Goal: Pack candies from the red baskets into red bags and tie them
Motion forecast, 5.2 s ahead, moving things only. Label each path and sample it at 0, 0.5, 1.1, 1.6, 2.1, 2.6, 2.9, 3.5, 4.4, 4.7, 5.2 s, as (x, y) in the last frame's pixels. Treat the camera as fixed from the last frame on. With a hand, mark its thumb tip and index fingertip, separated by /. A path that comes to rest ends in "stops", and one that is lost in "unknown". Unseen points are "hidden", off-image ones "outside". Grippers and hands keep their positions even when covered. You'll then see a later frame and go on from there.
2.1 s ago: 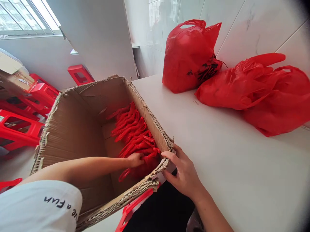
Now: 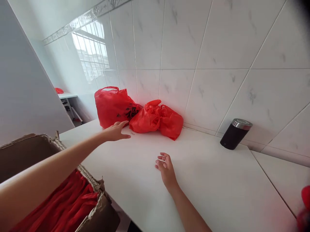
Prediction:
open red bag stuffed with bags: (145, 120) (150, 117) (169, 118) (164, 119) stops
plump red plastic bag: (170, 122) (173, 121) (202, 124) (188, 126) stops
crumpled bunch of red bags: hidden hidden hidden (198, 125) (198, 125) (198, 125) (198, 125) (188, 118) (208, 151) (212, 153) (204, 148)
left hand: (131, 137)/(128, 122) (143, 129)/(140, 116) (158, 129)/(155, 120) (167, 142)/(166, 128) (177, 159)/(180, 147) (178, 154)/(180, 142) (186, 145)/(192, 139) (182, 120)/(180, 117) (199, 157)/(195, 151) (202, 162)/(198, 149) (193, 154)/(190, 147)
right hand: (160, 159)/(160, 154) (168, 138)/(175, 129) (194, 138)/(195, 138) (191, 162)/(188, 158) (199, 187)/(194, 181) (201, 186)/(197, 183) (202, 187)/(197, 184) (208, 182)/(204, 176) (223, 154)/(216, 151) (226, 178)/(227, 172) (241, 186)/(238, 179)

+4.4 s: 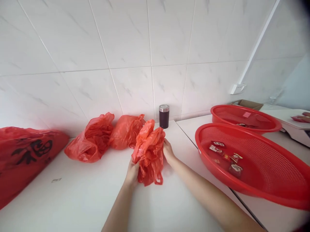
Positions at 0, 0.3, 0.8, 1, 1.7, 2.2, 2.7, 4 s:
crumpled bunch of red bags: (148, 147) (151, 147) (145, 146) (142, 132) (153, 130) stops
thin red plastic bag: hidden hidden (162, 162) (156, 162) (159, 158) (152, 161) (154, 167) (154, 174)
left hand: (144, 157)/(142, 152) (148, 159)/(143, 149) (140, 157)/(137, 151) (139, 146)/(133, 138) (158, 162)/(155, 149) (122, 169)/(124, 156) (145, 159)/(146, 160) (131, 189)/(141, 181)
right hand: (160, 141)/(157, 140) (166, 160)/(166, 153) (175, 157)/(173, 153) (176, 157)/(173, 152) (174, 156)/(173, 151) (182, 151)/(182, 147) (185, 138)/(186, 135) (172, 176)/(168, 173)

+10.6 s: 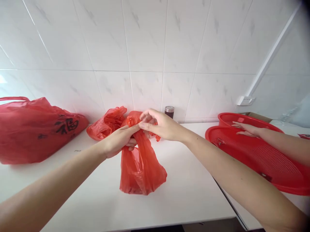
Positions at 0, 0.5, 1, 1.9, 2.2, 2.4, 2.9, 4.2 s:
crumpled bunch of red bags: (158, 126) (158, 126) (158, 126) (158, 126) (158, 126) (158, 126) (158, 126) (153, 120)
thin red plastic bag: (141, 166) (144, 162) (150, 166) (153, 162) (154, 165) (153, 165) (154, 164) hidden
left hand: (144, 123)/(145, 138) (146, 149)/(148, 150) (128, 156)/(139, 151) (138, 153)/(142, 148) (140, 156)/(142, 155) (141, 155)/(140, 156) (133, 152)/(129, 158) unknown
right hand: (139, 126)/(140, 123) (151, 129)/(144, 129) (157, 145)/(158, 152) (162, 157)/(170, 155) (163, 157)/(169, 158) (164, 159)/(167, 159) (172, 151)/(173, 156) (158, 116)/(157, 113)

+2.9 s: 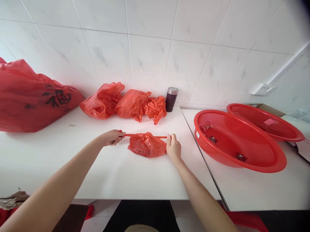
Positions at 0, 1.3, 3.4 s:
crumpled bunch of red bags: (155, 109) (152, 99) (161, 117)
thin red plastic bag: (147, 146) hidden (66, 146)
right hand: (168, 135)/(169, 140) (158, 96)/(157, 93) (183, 156)/(185, 161)

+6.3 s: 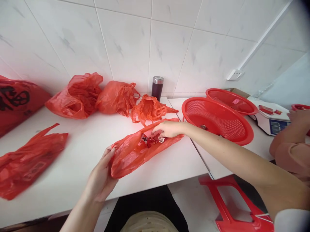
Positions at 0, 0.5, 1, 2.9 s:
thin red plastic bag: (140, 150) (148, 147) (147, 148) (145, 152)
handful of wrapped candies: (153, 139) (153, 142) (152, 143) (157, 145)
left hand: (118, 150)/(118, 148) (126, 149)/(123, 144) (125, 149)/(121, 141) (124, 149)/(117, 141)
right hand: (163, 135)/(152, 137) (163, 140)/(160, 145) (162, 147)/(161, 148) (199, 126)/(198, 124)

